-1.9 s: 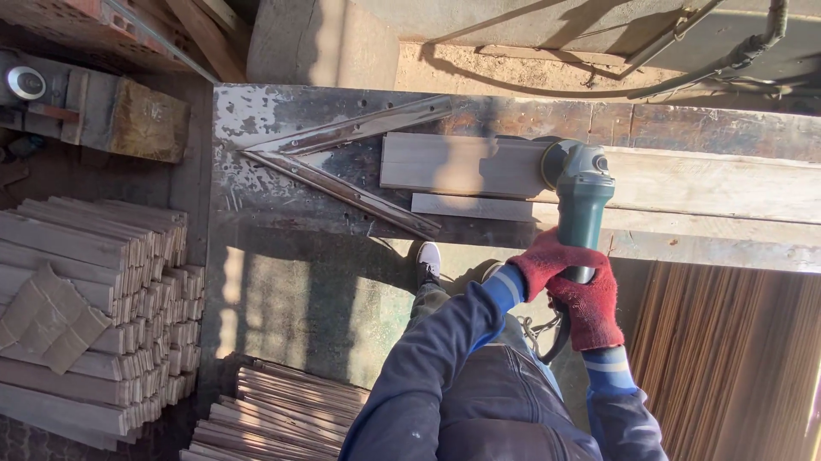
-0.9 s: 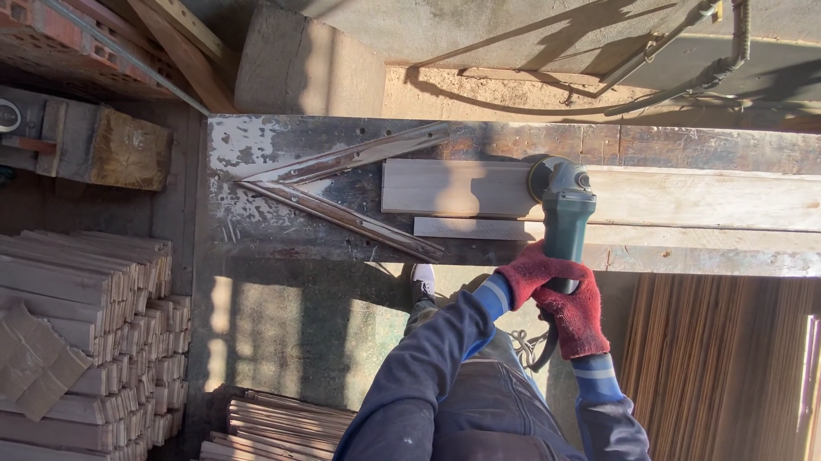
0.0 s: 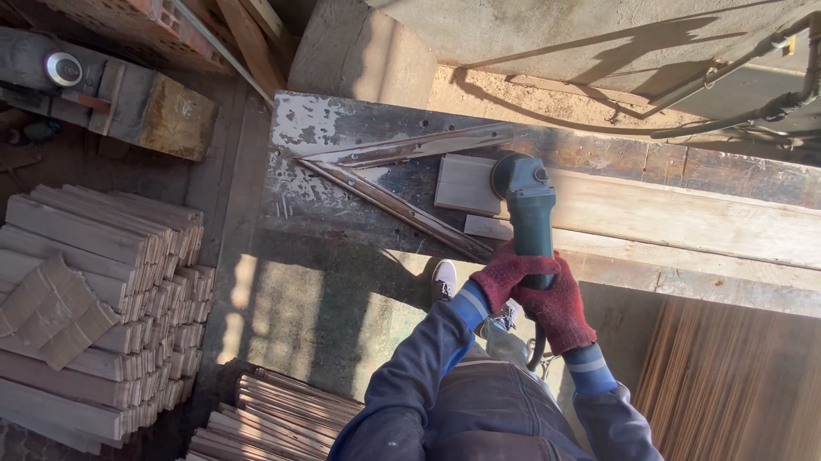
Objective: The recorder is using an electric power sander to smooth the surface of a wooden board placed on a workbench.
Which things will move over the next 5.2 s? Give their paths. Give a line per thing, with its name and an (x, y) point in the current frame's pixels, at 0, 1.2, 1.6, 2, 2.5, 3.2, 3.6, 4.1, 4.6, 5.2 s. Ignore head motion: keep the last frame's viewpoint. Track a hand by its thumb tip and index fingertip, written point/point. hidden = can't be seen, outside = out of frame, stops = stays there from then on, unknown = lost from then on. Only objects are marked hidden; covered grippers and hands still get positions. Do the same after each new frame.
teal and silver electric sander: (529, 207) (724, 251) (762, 255) (642, 231) (517, 216) (570, 222) (545, 223) (549, 228) (708, 257) (621, 226)
left hand: (562, 264)/(547, 245) (739, 313)/(710, 285) (768, 313)/(736, 286) (656, 290)/(639, 265) (546, 267)/(533, 248) (599, 277)/(582, 256) (581, 278)/(564, 257) (589, 283)/(571, 261) (723, 316)/(699, 291) (649, 281)/(629, 257)
right hand: (505, 282)/(536, 259) (674, 317)/(699, 303) (707, 321)/(734, 306) (609, 305)/(633, 290) (494, 292)/(520, 271) (547, 297)/(567, 278) (525, 299)/(547, 276) (537, 300)/(556, 274) (664, 322)/(687, 310) (594, 296)/(616, 281)

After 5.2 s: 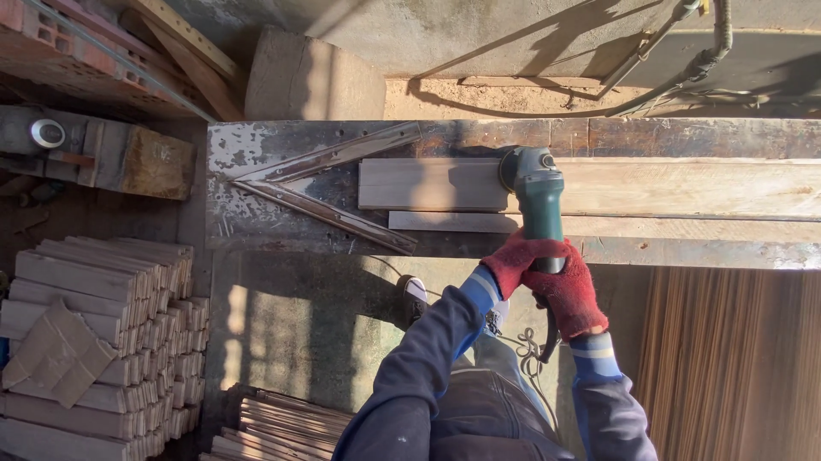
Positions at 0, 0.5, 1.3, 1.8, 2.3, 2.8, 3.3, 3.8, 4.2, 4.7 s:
teal and silver electric sander: (539, 199) (393, 205) (619, 218) (530, 201) (585, 204) (704, 217) (680, 214) (684, 217) (592, 215) (449, 216)
left hand: (568, 248)/(556, 228) (433, 243)/(426, 229) (641, 276)/(627, 251) (566, 247)/(550, 233) (613, 254)/(595, 240) (722, 275)/(697, 252) (704, 269)/(678, 247) (709, 273)/(680, 250) (632, 264)/(609, 244) (488, 259)/(479, 242)
right hand: (517, 268)/(542, 252) (392, 279)/(415, 244) (582, 289)/(610, 272) (521, 272)/(537, 243) (567, 276)/(589, 244) (663, 283)/(687, 270) (645, 280)/(670, 260) (646, 289)/(673, 262) (569, 290)/(593, 259) (442, 292)/(465, 265)

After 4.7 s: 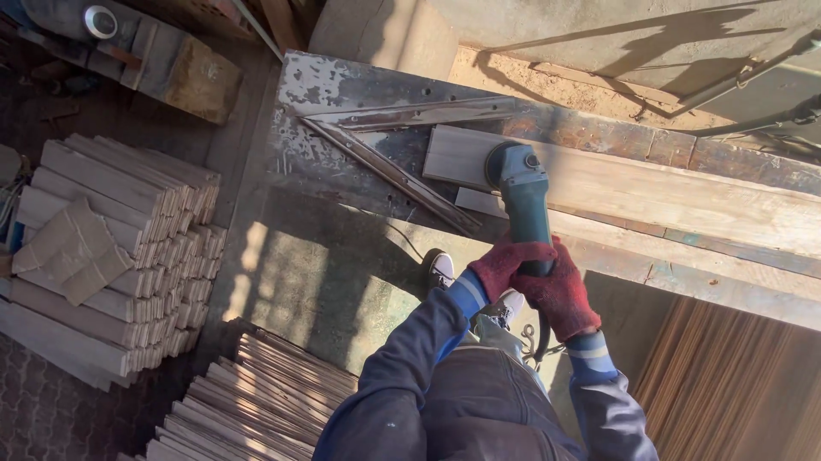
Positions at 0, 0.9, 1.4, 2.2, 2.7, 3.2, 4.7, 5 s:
teal and silver electric sander: (525, 199) (501, 198) (448, 194) (463, 190) (616, 215) (610, 210) (694, 235) (735, 249)
left hand: (558, 251)/(546, 232) (527, 249)/(519, 231) (485, 232)/(467, 222) (503, 231)/(488, 221) (636, 277)/(623, 252) (625, 273)/(613, 248) (709, 301)/(694, 270) (747, 312)/(722, 286)
right hand: (505, 276)/(530, 253) (471, 273)/(504, 243) (438, 267)/(467, 231) (454, 263)/(481, 227) (574, 278)/(602, 267) (566, 276)/(594, 266) (631, 290)/(669, 277) (671, 305)/(704, 299)

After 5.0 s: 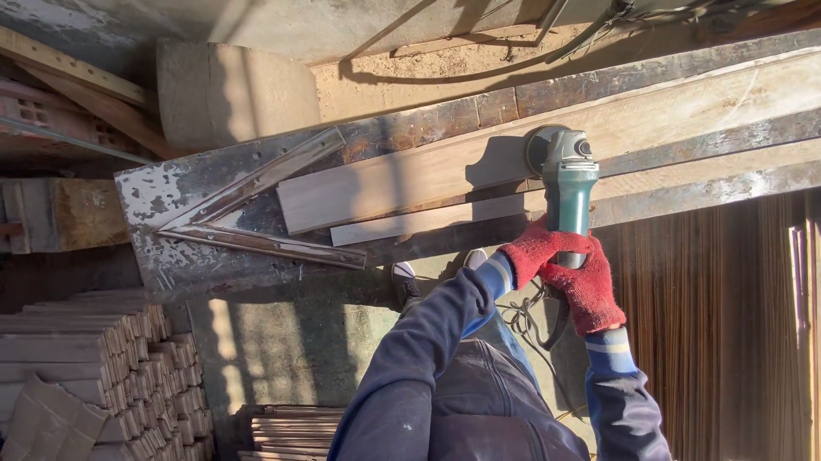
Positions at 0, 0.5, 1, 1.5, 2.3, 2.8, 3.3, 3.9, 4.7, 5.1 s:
teal and silver electric sander: (570, 186) (440, 209) (303, 253) (357, 235) (444, 220) (305, 244) (407, 206) (634, 139) (567, 154) (668, 157)
left hand: (595, 244)/(579, 221) (480, 263)/(471, 234) (344, 285)/(347, 266) (396, 281)/(390, 253) (488, 273)/(478, 246) (354, 272)/(349, 253) (447, 244)/(434, 227) (665, 196)/(638, 178) (604, 205)/(576, 190) (694, 218)/(666, 197)
right hand: (535, 263)/(568, 240) (421, 291)/(444, 267) (308, 323)/(331, 279) (357, 309)/(385, 265) (428, 299)/(455, 268) (316, 319)/(334, 271) (403, 279)/(422, 235) (615, 219)/(635, 191) (561, 228)/(580, 192) (637, 233)/(662, 211)

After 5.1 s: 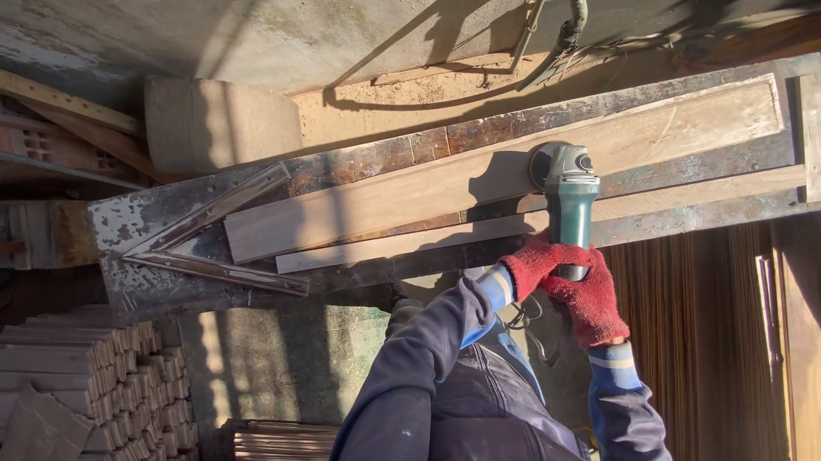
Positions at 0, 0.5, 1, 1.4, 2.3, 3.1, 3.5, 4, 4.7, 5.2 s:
teal and silver electric sander: (572, 199) (415, 212) (361, 236) (502, 204) (339, 230) (304, 253) (484, 210) (489, 216) (323, 258) (258, 276)
left hand: (594, 260)/(580, 235) (453, 253)/(444, 238) (403, 275)/(401, 257) (534, 259)/(523, 236) (373, 270)/(374, 247) (348, 286)/(347, 268) (511, 263)/(503, 239) (514, 273)/(507, 248) (358, 304)/(359, 279) (293, 312)/(302, 293)
right hand: (539, 274)/(570, 251) (417, 287)/(439, 244) (365, 307)/(386, 256) (488, 285)/(513, 250) (345, 307)/(366, 268) (300, 329)/(324, 284) (462, 293)/(489, 261) (465, 295)/(494, 267) (310, 336)/(346, 290) (267, 347)/(289, 298)

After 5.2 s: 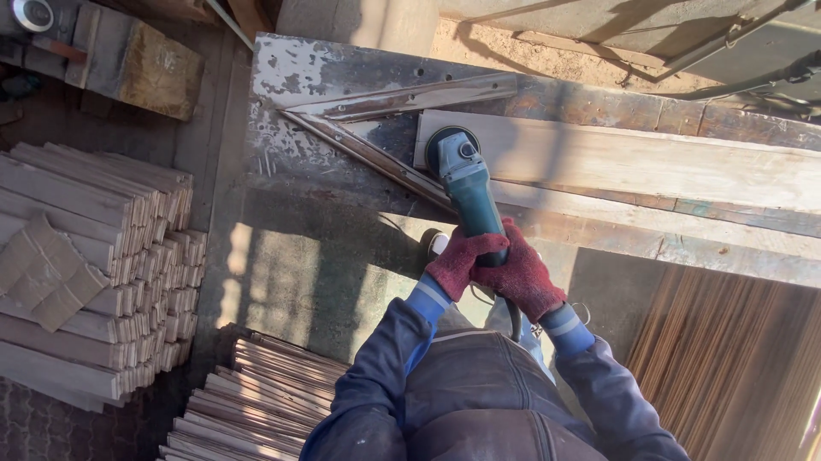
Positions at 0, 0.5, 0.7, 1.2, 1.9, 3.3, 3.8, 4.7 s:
teal and silver electric sander: (468, 188) (624, 199) (700, 216) (626, 194) (460, 181) (705, 170) (794, 190) (728, 173)
left hand: (512, 239)/(498, 223) (655, 266)/(635, 236) (722, 286)/(703, 253) (662, 254)/(641, 231) (510, 223)/(488, 205) (756, 225)/(709, 210) (815, 254)/(783, 231) (777, 208)/(736, 202)
right hand: (465, 268)/(489, 224) (586, 271)/(620, 236) (649, 291)/(680, 265) (601, 283)/(618, 254) (462, 259)/(480, 213) (686, 245)/(702, 209) (747, 259)/(769, 240) (695, 252)/(708, 225)

